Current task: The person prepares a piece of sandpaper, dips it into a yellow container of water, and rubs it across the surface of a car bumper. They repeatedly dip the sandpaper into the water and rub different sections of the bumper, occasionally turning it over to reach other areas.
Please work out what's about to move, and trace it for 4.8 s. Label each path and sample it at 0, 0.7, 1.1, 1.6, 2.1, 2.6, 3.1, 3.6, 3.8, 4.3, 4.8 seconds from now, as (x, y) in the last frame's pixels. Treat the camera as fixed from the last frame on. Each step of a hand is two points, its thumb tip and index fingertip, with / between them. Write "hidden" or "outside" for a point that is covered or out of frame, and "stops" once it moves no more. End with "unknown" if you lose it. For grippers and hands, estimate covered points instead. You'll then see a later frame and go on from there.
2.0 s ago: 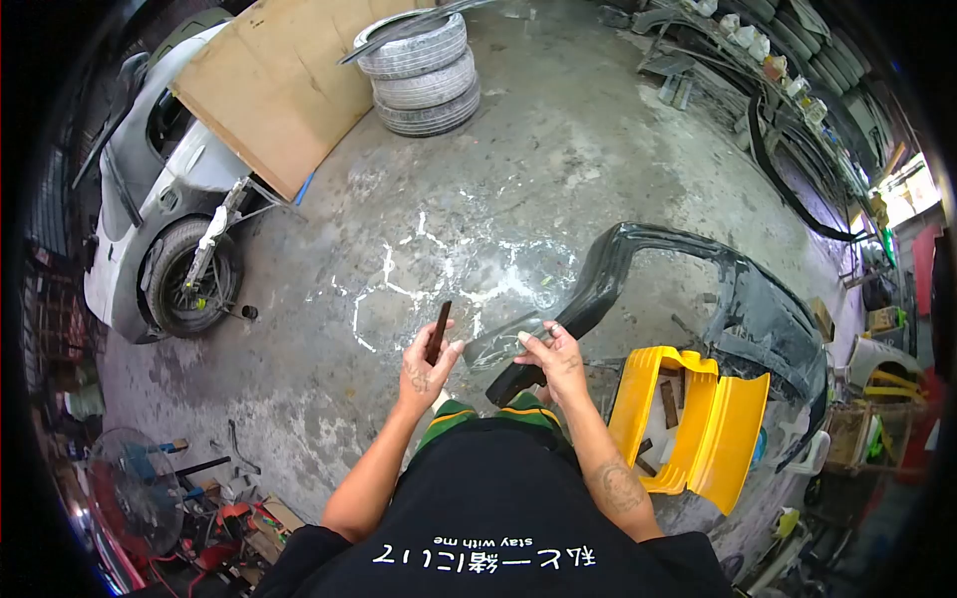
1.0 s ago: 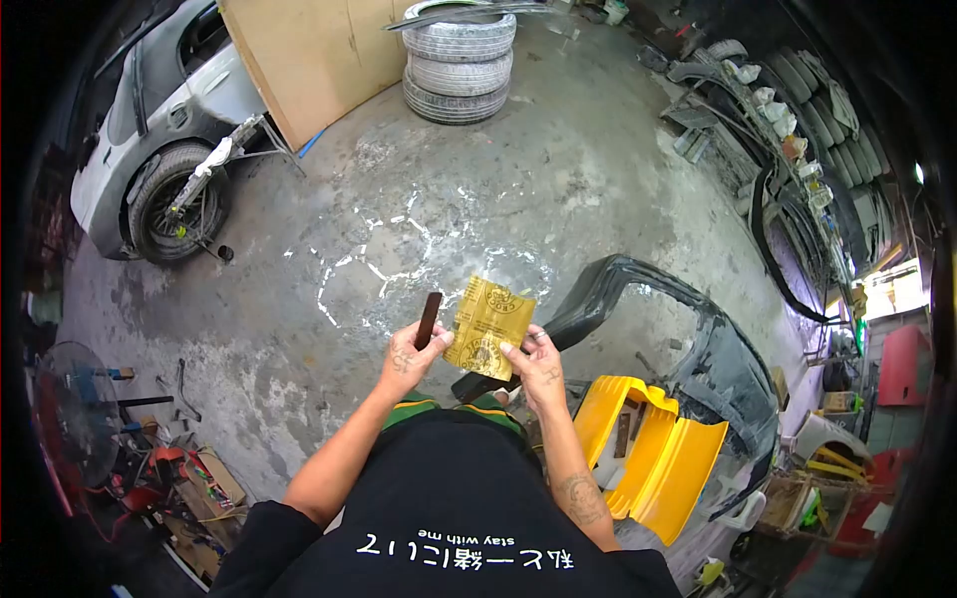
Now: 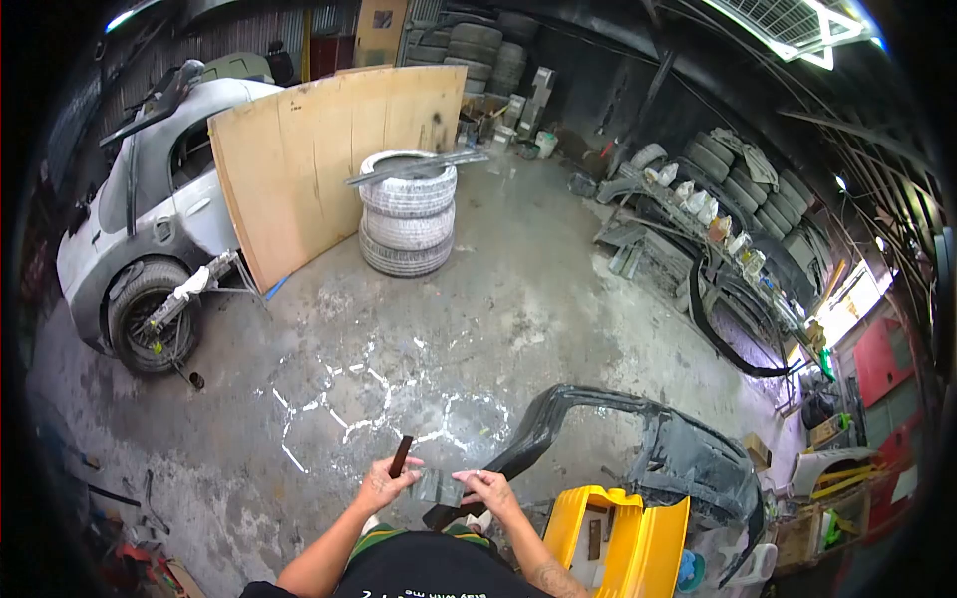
grey sandpaper sheet with yellow backing: (435, 489) (441, 454) (444, 450) (447, 453) (440, 454) (437, 457) (437, 451) (443, 444) (444, 444) (445, 451) (441, 459)
flat reddish-brown sanding block: (401, 456) (419, 444) (419, 437) (420, 454) (422, 473) (424, 493) (444, 461) (445, 460) (448, 460) (445, 470) (444, 472)
left hand: (417, 474)/(418, 465) (422, 451)/(430, 450) (425, 445)/(427, 433) (427, 441)/(438, 439) (426, 445)/(445, 445) (425, 444)/(441, 443) (436, 474)/(440, 450) (429, 480)/(428, 458) (430, 478)/(431, 455) (418, 457)/(413, 436) (442, 474)/(427, 441)
right hand: (463, 477)/(455, 472) (446, 463)/(454, 455) (471, 442)/(463, 446) (465, 425)/(465, 433) (461, 427)/(459, 435) (454, 430)/(457, 435) (462, 453)/(445, 453) (464, 449)/(471, 427) (468, 450)/(475, 427) (469, 452)/(475, 433) (466, 459)/(472, 442)

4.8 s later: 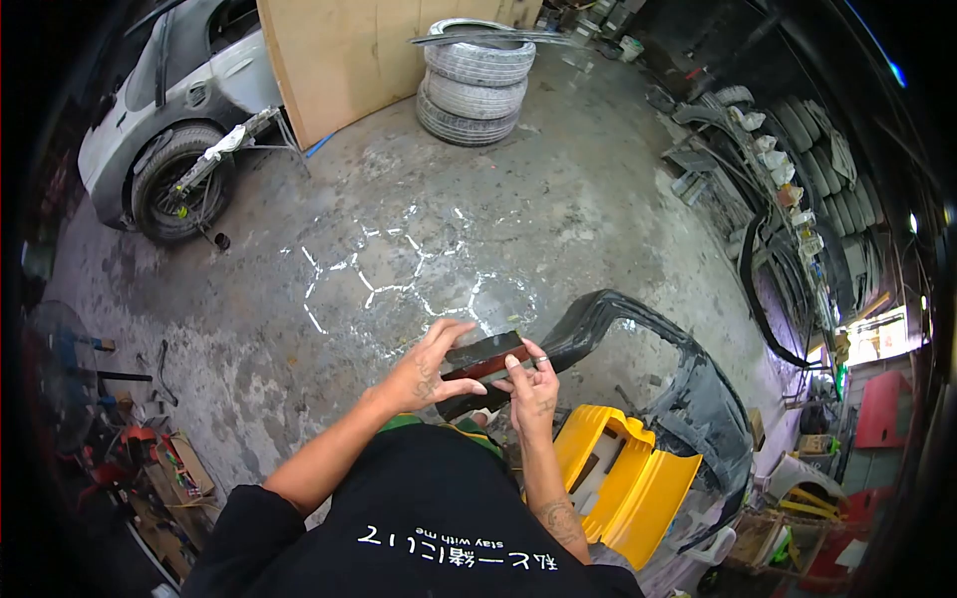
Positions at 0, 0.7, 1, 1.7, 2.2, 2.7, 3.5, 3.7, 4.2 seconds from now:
grey sandpaper sheet with yellow backing: (483, 351) (489, 366) (485, 365) (484, 368) (484, 368) (361, 344) (434, 352) (428, 356) (389, 354)
flat reddish-brown sanding block: (483, 368) (498, 375) (494, 375) (492, 371) (491, 371) (359, 346) (432, 354) (427, 358) (389, 356)
left hand: (482, 371)/(473, 328) (486, 391)/(478, 372) (496, 387)/(486, 364) (489, 382)/(487, 362) (486, 382)/(487, 358) (366, 348)/(357, 344) (439, 357)/(424, 356) (431, 361)/(417, 359) (393, 359)/(380, 355)
right hand: (511, 356)/(520, 336) (515, 372)/(512, 343) (507, 374)/(509, 349) (503, 373)/(506, 349) (502, 374)/(503, 346) (608, 433)/(600, 432) (552, 463)/(546, 464) (550, 466)/(544, 462) (611, 353)/(593, 351)

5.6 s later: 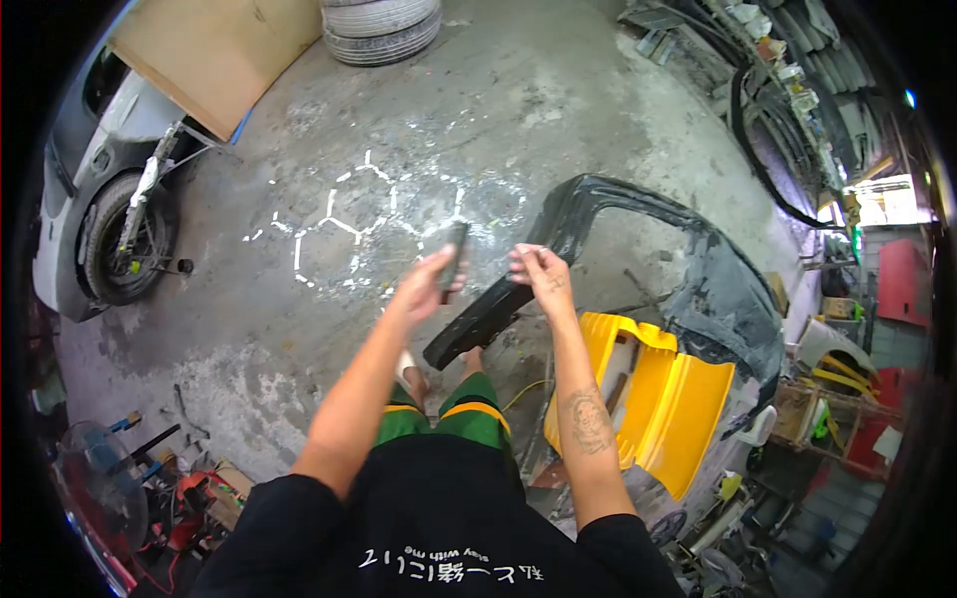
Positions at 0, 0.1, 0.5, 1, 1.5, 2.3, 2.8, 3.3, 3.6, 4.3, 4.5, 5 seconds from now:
grey sandpaper sheet with yellow backing: (453, 257) (393, 272) (292, 404) (320, 391) (410, 241) (410, 243) (402, 248) (499, 198) (522, 206) (539, 225) (525, 214) (549, 189)
flat reddish-brown sanding block: (453, 262) (393, 272) (292, 405) (321, 392) (410, 243) (410, 245) (402, 249) (502, 199) (524, 207) (540, 225) (527, 215) hidden
black car bumper: (706, 262) (706, 262) (698, 240) (700, 244) (698, 248) (697, 231) (697, 236) (685, 230) (678, 234) (648, 257) (648, 256) (657, 258)
left hand: (451, 254)/(458, 256) (399, 278)/(396, 274) (295, 401)/(292, 406) (327, 391)/(318, 397) (416, 249)/(403, 245) (413, 242)/(407, 245) (406, 249)/(398, 256) (501, 201)/(495, 200) (527, 207)/(523, 209) (543, 226)/(537, 221) (531, 215)/(526, 211) (551, 194)/(547, 190)
right hand: (523, 246)/(517, 248) (564, 236)/(565, 235) (580, 202)/(581, 217) (560, 213)/(568, 210) (557, 227)/(565, 223) (561, 228)/(568, 224) (558, 232)/(564, 227) (550, 242)/(554, 237) (560, 247)/(564, 250) (564, 210)/(575, 215) (576, 211)/(577, 204) (581, 207)/(582, 190)

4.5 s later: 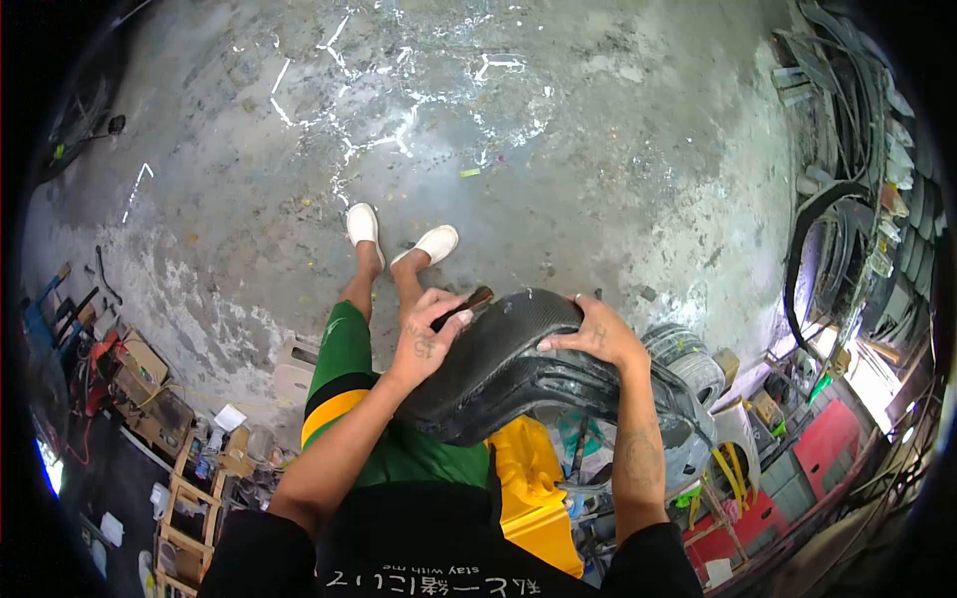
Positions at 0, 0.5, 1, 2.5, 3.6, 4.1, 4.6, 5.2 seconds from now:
grey sandpaper sheet with yellow backing: (464, 306) (526, 288) (509, 340) (527, 291) (495, 314) (499, 341) (546, 330) (507, 363)
flat reddish-brown sanding block: (465, 308) hidden hidden hidden hidden (502, 341) hidden hidden
black car bumper: (610, 386) (607, 391) (614, 399) (600, 389) (590, 388) (628, 394) (617, 396) (612, 390)
left hand: (469, 316)/(469, 297) (521, 302)/(522, 287) (512, 326)/(513, 316) (518, 304)/(521, 297) (492, 320)/(491, 316) (497, 343)/(496, 333) (536, 342)/(538, 329) (496, 368)/(501, 352)
right hand: (544, 346)/(562, 303) (553, 352)/(582, 301) (552, 358)/(586, 307) (553, 349)/(578, 298) (552, 356)/(577, 303) (570, 355)/(588, 306) (566, 340)/(586, 310) (567, 337)/(586, 308)

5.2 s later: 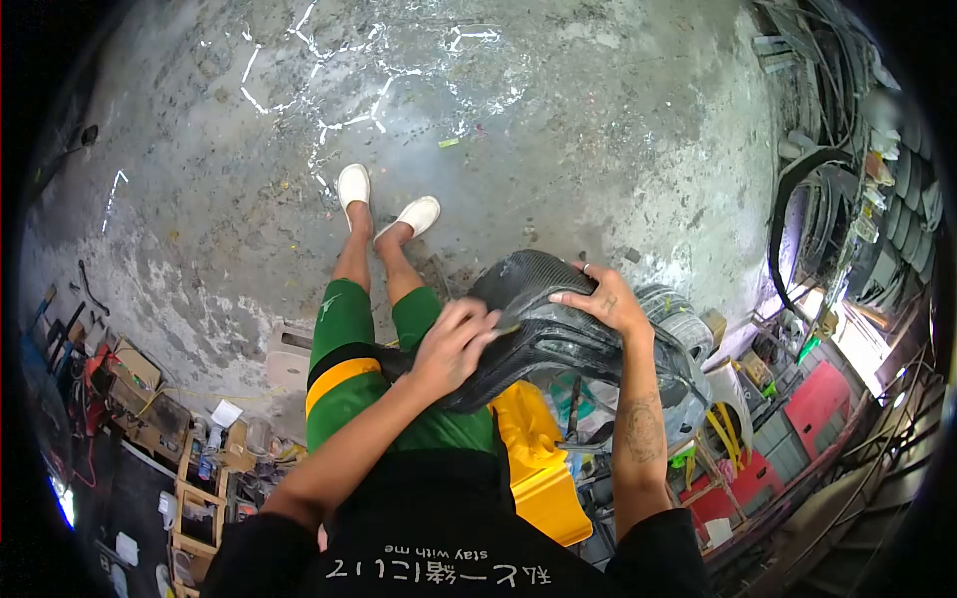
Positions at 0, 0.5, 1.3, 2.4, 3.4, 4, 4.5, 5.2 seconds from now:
grey sandpaper sheet with yellow backing: (501, 324) (511, 280) (501, 305) (524, 263) (534, 264) (541, 264) (535, 233) (529, 276)
left hand: (490, 331)/(494, 314) (505, 295)/(503, 285) (503, 294)/(502, 288) (519, 277)/(532, 261) (528, 281)/(540, 267) (530, 283)/(539, 278) (530, 247)/(533, 243) (531, 286)/(538, 282)
right hand: (558, 296)/(574, 267) (577, 263)/(581, 274) (581, 267)/(582, 272) (586, 274)/(579, 273) (584, 277)/(579, 276) (584, 276)/(582, 274) (568, 285)/(580, 276) (550, 308)/(582, 276)

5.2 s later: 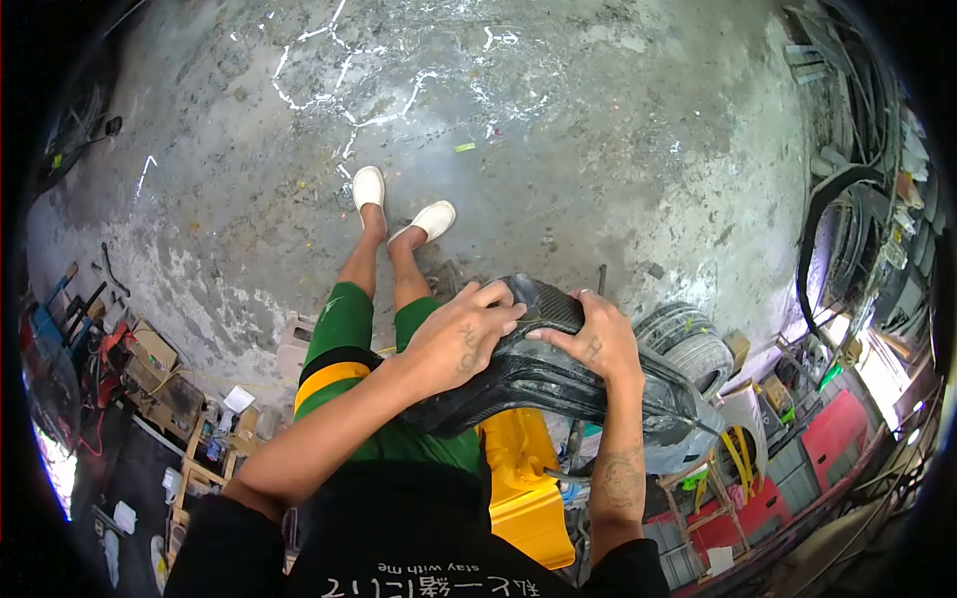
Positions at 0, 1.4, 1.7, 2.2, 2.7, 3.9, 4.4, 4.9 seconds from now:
grey sandpaper sheet with yellow backing: (510, 299) hidden (471, 245) (437, 284) (509, 303) (511, 293) (460, 294) (474, 301)
flat reddish-brown sanding block: hidden hidden (471, 245) (437, 286) hidden hidden hidden hidden
black car bumper: (595, 389) (594, 387) (588, 386) (589, 393) (596, 391) (593, 382) (583, 368) (575, 375)
left hand: (511, 311)/(520, 306) (542, 269)/(542, 264) (467, 250)/(473, 241) (436, 291)/(442, 273) (504, 314)/(508, 298) (507, 299)/(512, 295) (455, 304)/(454, 289) (471, 317)/(473, 309)
right hand: (535, 334)/(577, 299) (536, 333)/(580, 300) (535, 332)/(576, 299) (539, 330)/(579, 295) (541, 332)/(583, 298) (547, 330)/(587, 296) (556, 266)/(564, 273) (539, 269)/(559, 286)

